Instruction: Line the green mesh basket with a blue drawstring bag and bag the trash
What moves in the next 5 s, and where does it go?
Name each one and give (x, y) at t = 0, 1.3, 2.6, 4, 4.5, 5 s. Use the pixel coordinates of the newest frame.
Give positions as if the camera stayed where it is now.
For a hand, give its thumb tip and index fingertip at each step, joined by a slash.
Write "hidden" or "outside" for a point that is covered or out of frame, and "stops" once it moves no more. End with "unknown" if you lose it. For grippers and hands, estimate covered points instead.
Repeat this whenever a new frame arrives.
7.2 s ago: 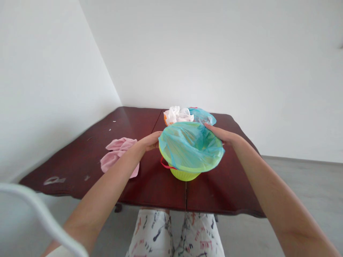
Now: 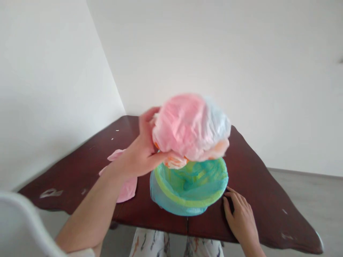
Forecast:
blue drawstring bag: (190, 184) (190, 184) (182, 183) (190, 198) (192, 195) (196, 192)
crumpled white and pink plastic trash: (190, 130) (185, 179) stops
left hand: (169, 150)/(166, 120) (191, 183)/(185, 184) (161, 202)/(164, 199) (173, 218)/(176, 219) (174, 215)/(172, 212) (173, 214)/(172, 211)
right hand: (225, 199)/(224, 196) (225, 198)/(224, 196) (216, 200)/(213, 199) (215, 206)/(213, 209) (223, 189)/(227, 191) (233, 179)/(233, 178)

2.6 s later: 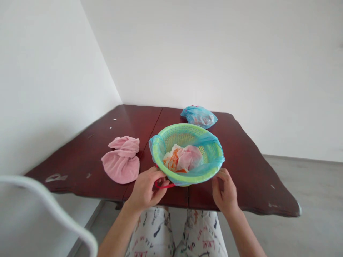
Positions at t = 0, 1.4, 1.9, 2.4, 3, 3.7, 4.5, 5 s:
blue drawstring bag: (188, 156) (199, 159) (199, 160) (202, 159) (208, 168) (204, 162) (198, 163) (200, 170)
green mesh basket: (186, 157) (193, 158) (194, 159) (194, 159) (196, 163) (192, 160) stops
left hand: (164, 181)/(167, 178) (176, 191)/(180, 192) (178, 188)/(176, 186) (176, 188)/(176, 185) (178, 194)/(183, 195) (170, 182)/(171, 184) (157, 156)/(159, 157) (153, 154)/(154, 158)
right hand: (214, 178)/(212, 177) (214, 182)/(212, 185) (221, 169)/(225, 170) (231, 159)/(231, 159) (220, 177)/(221, 175) (225, 157)/(225, 154) (231, 161)/(223, 158) (226, 171)/(221, 179)

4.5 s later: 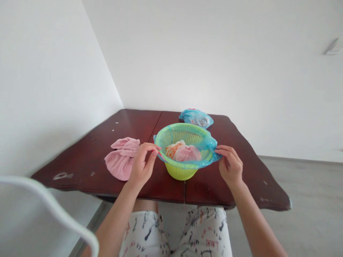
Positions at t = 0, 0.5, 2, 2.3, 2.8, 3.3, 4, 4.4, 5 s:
left hand: (156, 151)/(157, 153) (152, 149)/(153, 154) (155, 158)/(155, 157) (158, 151)/(157, 149) (160, 152)/(158, 141) (148, 140)/(147, 145) (145, 106)/(149, 117) (146, 98)/(145, 112) (166, 131)/(156, 134)
right hand: (221, 155)/(214, 153) (216, 164)/(212, 171) (215, 163)/(211, 166) (222, 153)/(216, 153) (217, 138)/(216, 140) (218, 144)/(220, 145) (215, 117)/(214, 114) (199, 118)/(208, 122) (206, 115)/(210, 109)

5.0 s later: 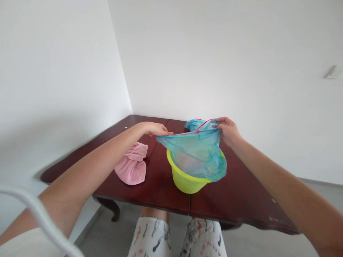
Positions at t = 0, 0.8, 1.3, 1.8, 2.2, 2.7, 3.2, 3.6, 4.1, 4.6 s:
blue drawstring bag: (196, 151) (198, 154) (200, 152) (204, 156) (209, 159) (205, 151) (204, 137) (198, 140) stops
left hand: (176, 138)/(166, 141) (175, 106)/(171, 115) (173, 98)/(172, 104) (217, 113)/(213, 101) (222, 152)/(218, 124) (214, 112)/(208, 125) (198, 108)/(201, 116) (196, 113)/(200, 120) (194, 111)/(203, 118) (198, 124)/(205, 118)
right hand: (214, 126)/(218, 121) (212, 141)/(219, 142) (240, 118)/(240, 128) (247, 107)/(239, 119) (228, 110)/(224, 119) (211, 117)/(208, 114) (209, 127)/(211, 127) (202, 136)/(201, 134) (201, 134)/(198, 136) (204, 133)/(204, 131)

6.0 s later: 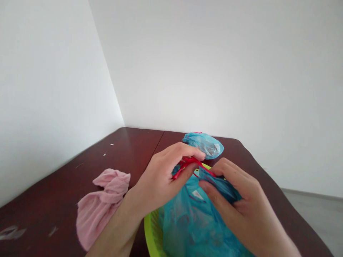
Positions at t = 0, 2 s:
blue drawstring bag: (197, 216) (205, 216)
left hand: (195, 164)/(203, 158) (163, 182)/(174, 181)
right hand: (203, 180)/(207, 187) (237, 144)/(242, 158)

